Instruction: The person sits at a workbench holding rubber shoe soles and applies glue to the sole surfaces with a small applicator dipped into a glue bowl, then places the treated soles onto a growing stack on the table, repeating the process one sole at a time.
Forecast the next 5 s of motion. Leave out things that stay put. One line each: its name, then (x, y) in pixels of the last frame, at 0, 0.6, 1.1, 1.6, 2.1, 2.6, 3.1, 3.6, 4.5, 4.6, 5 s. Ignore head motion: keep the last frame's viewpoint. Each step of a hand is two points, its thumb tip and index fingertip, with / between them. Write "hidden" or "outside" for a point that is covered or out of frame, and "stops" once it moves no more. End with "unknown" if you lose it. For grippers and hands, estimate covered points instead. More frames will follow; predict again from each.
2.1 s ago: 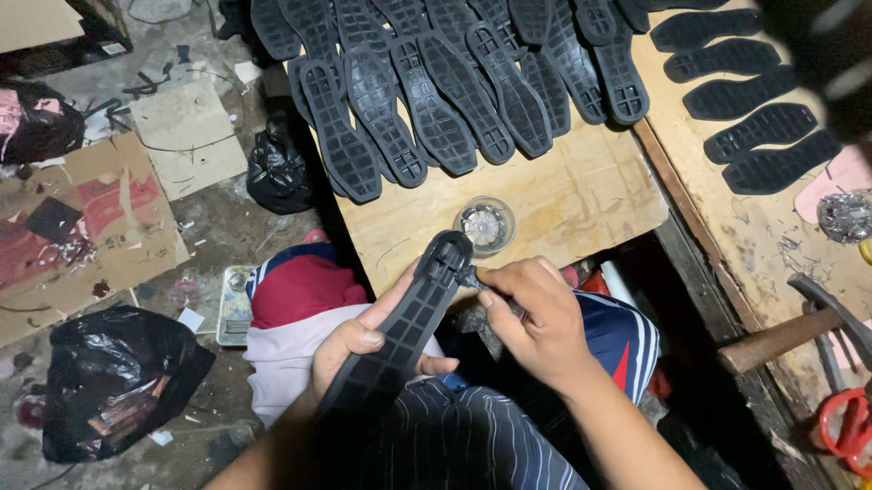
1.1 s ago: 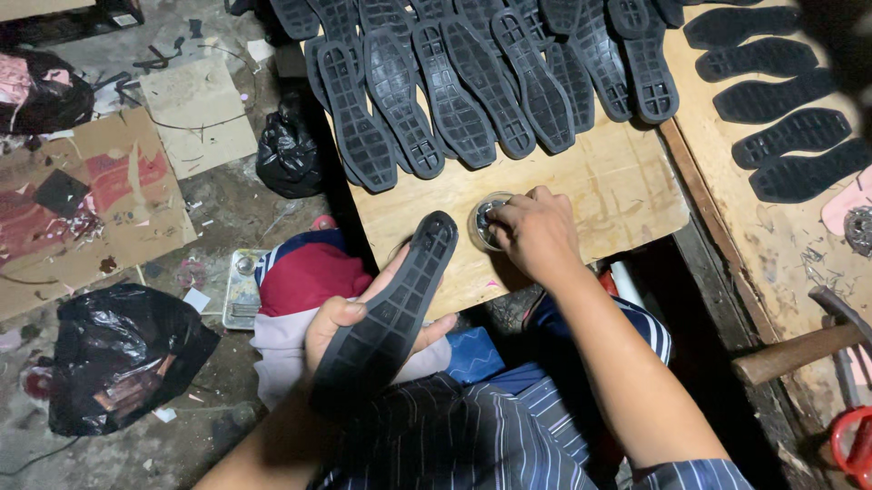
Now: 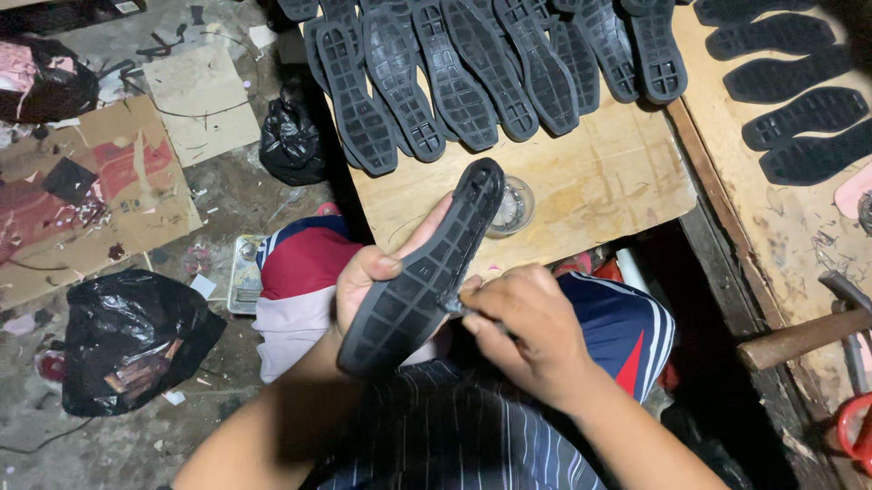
black rubber shoe sole: (428, 269) (403, 245) (412, 230) (456, 209) (467, 212) (476, 232) (483, 249) (466, 261) (446, 286) (448, 279) (466, 240)
small glue applicator: (456, 306) (505, 218) (505, 205) (452, 301) (457, 299) (432, 313) (481, 238) (459, 275) (475, 267) (474, 266) (497, 234)
left hand: (386, 265)/(458, 200) (365, 239)/(411, 176) (371, 229)/(428, 163) (420, 201)/(475, 140) (438, 194)/(478, 143) (448, 194)/(499, 166) (425, 193)/(513, 178) (396, 209)/(502, 198) (367, 230)/(493, 235) (367, 227)/(492, 232) (384, 186)/(496, 181)
right hand: (475, 312)/(476, 286) (517, 227)/(512, 210) (519, 224)/(519, 208) (475, 309)/(474, 285) (476, 321)/(473, 297) (454, 330)/(452, 304) (488, 275)/(495, 251) (478, 292)/(480, 266) (500, 287)/(503, 266) (496, 289)/(497, 266) (488, 255)/(495, 239)

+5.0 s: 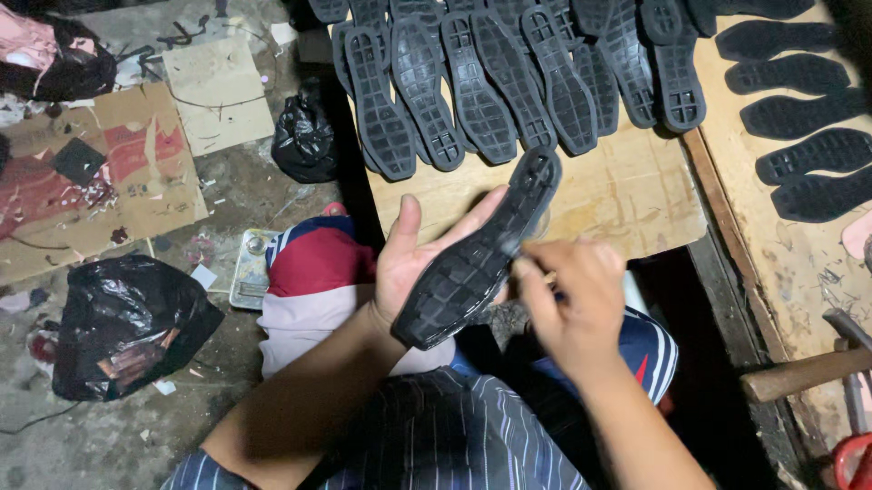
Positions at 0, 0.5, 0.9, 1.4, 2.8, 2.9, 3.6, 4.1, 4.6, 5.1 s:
black rubber shoe sole: (480, 252) (486, 220) (464, 208) (453, 202) (441, 297) (438, 296) (426, 314) (428, 318) (430, 320) (440, 293)
small glue applicator: (514, 249) (435, 308) (439, 308) (490, 270) (546, 235) (510, 272) (535, 248) (530, 246) (530, 241) (457, 290)
left hand: (403, 192)/(513, 196) (413, 167)/(513, 158) (395, 162)/(474, 138) (368, 160)/(465, 132) (404, 241)/(492, 226) (418, 266)/(484, 224) (411, 298)/(488, 250) (415, 303)/(485, 261) (420, 305)/(484, 253) (420, 244)/(483, 231)
right hand: (503, 269)/(511, 254) (458, 323)/(458, 301) (458, 328)/(456, 305) (494, 297)/(502, 277) (553, 256)/(563, 234) (528, 289)/(535, 268) (548, 270)/(557, 253) (535, 268)/(544, 251) (542, 262)/(549, 248) (470, 302)/(475, 279)

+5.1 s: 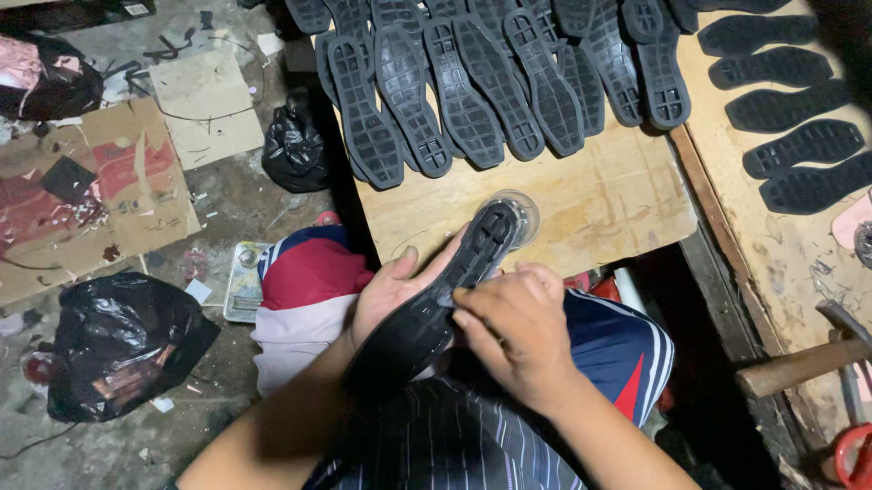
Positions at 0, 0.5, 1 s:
black rubber shoe sole: (433, 299) (462, 260) (445, 235)
small glue applicator: (448, 297) (478, 247) (409, 331)
left hand: (411, 252)/(474, 236) (429, 194)/(500, 184) (404, 168)/(457, 147)
right hand: (462, 309)/(465, 285) (481, 271)/(490, 251) (435, 358)/(428, 328)

